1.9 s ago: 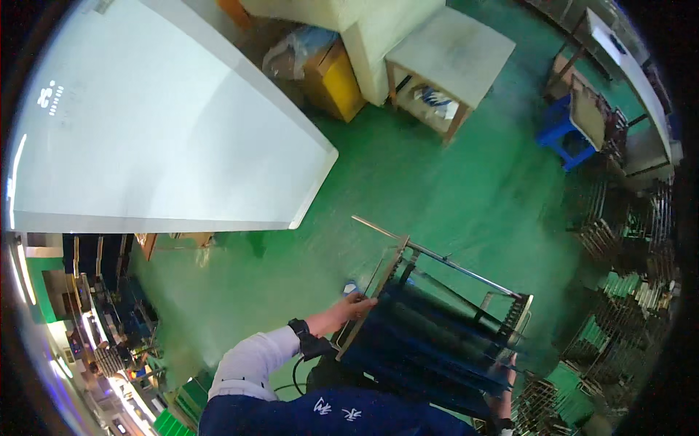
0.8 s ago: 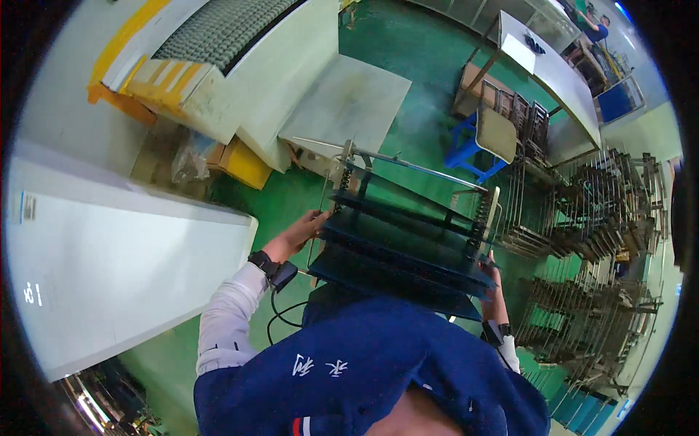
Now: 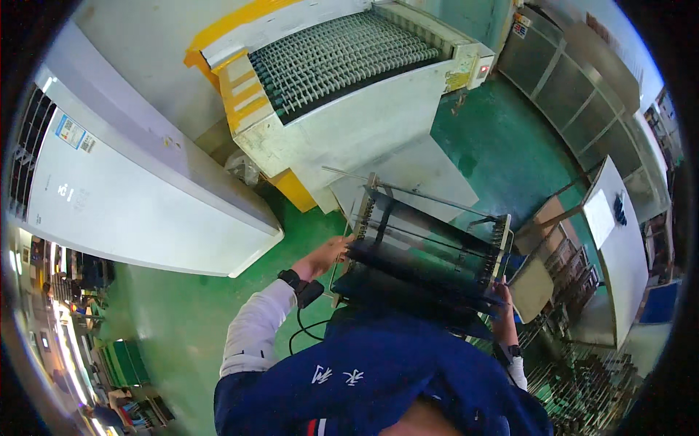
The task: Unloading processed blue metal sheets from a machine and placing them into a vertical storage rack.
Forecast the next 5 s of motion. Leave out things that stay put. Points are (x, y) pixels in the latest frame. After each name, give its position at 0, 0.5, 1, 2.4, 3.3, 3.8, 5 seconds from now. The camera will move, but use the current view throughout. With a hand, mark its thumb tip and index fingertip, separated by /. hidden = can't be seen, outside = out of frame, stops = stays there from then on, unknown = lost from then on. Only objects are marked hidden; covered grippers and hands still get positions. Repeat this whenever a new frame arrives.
metal slotted sheet rack: (424, 253) (416, 224) (413, 193) (401, 188) stops
blue metal sheet: hidden hidden hidden (375, 155) (370, 72) (356, 47) (333, 31)
left hand: (350, 242)/(354, 247) (340, 227)/(347, 231) (348, 218)/(356, 223) (375, 357)/(378, 355) (371, 337)/(374, 336) (369, 329)/(372, 326) (387, 338)/(391, 335)
right hand: (506, 286)/(499, 277) (500, 216)/(490, 223) (471, 145)/(465, 157) (383, 134)/(383, 127) (410, 39)/(410, 38) (397, 50)/(396, 51) (334, 61)/(329, 55)

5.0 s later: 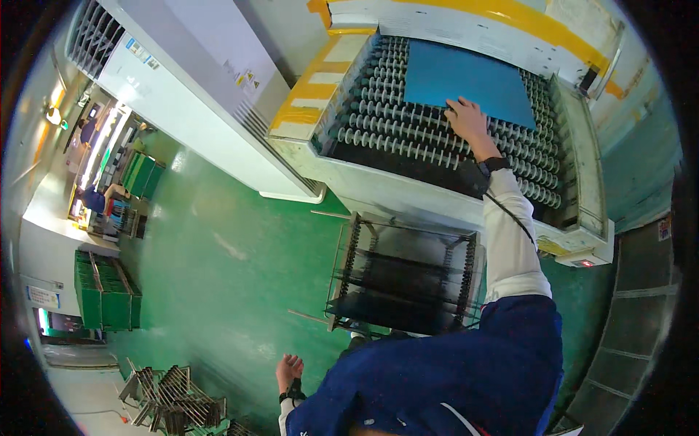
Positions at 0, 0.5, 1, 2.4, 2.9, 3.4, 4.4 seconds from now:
blue metal sheet: hidden hidden hidden (386, 272) (396, 269) (454, 157) (457, 156)
left hand: (283, 357)/(290, 356) (284, 368)/(291, 367) (288, 361)/(295, 360) (291, 356)/(297, 355) (296, 360)/(300, 359) (294, 339)/(299, 339) (288, 341)/(295, 341)
right hand: (449, 113)/(451, 101) (447, 111)/(452, 96) (413, 196)/(411, 188) (419, 244)/(422, 237) (444, 231)/(449, 214) (549, 211)/(543, 201) (465, 199)/(459, 204)

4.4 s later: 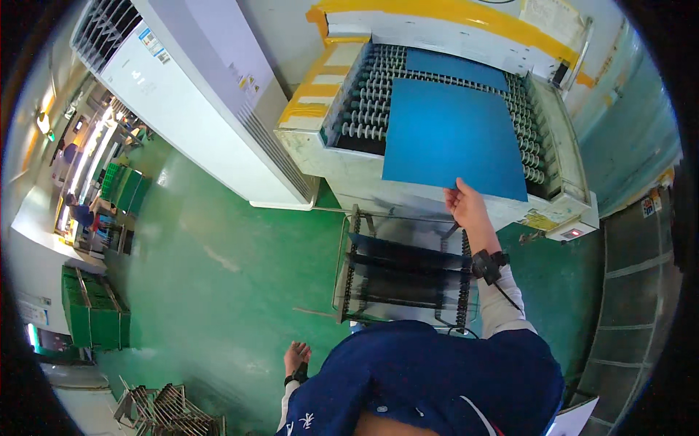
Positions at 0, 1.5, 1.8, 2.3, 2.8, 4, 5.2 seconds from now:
blue metal sheet: (453, 136) (426, 137) stops
blue metal sheet: hidden (398, 253) (396, 253) (401, 253) (405, 245) stops
left hand: (292, 344)/(299, 343) (305, 351)/(309, 350) (311, 358)/(315, 357) (302, 340)/(306, 339) (302, 363)/(306, 365) stops
right hand: (460, 180)/(455, 185) (414, 242)/(417, 231) (414, 242)/(418, 230) (416, 244)/(421, 235) (428, 235)/(434, 227) (428, 235)/(436, 223) (430, 234)/(439, 226)

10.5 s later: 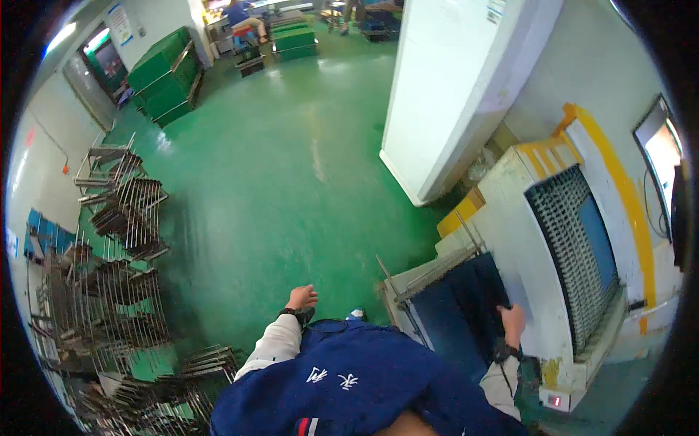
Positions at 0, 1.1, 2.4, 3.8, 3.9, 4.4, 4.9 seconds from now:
blue metal sheet: (483, 296) (573, 298) (602, 278) (595, 263) stops
left hand: (311, 286)/(313, 291) (324, 278)/(326, 283) (324, 281)/(327, 285) (327, 291)/(328, 294) (326, 292)/(327, 295) (323, 295)/(324, 298) (320, 294)/(322, 297)
right hand: (500, 309)/(510, 309) (557, 328)/(563, 324) (558, 298)/(547, 299) (495, 315)/(494, 318) stops

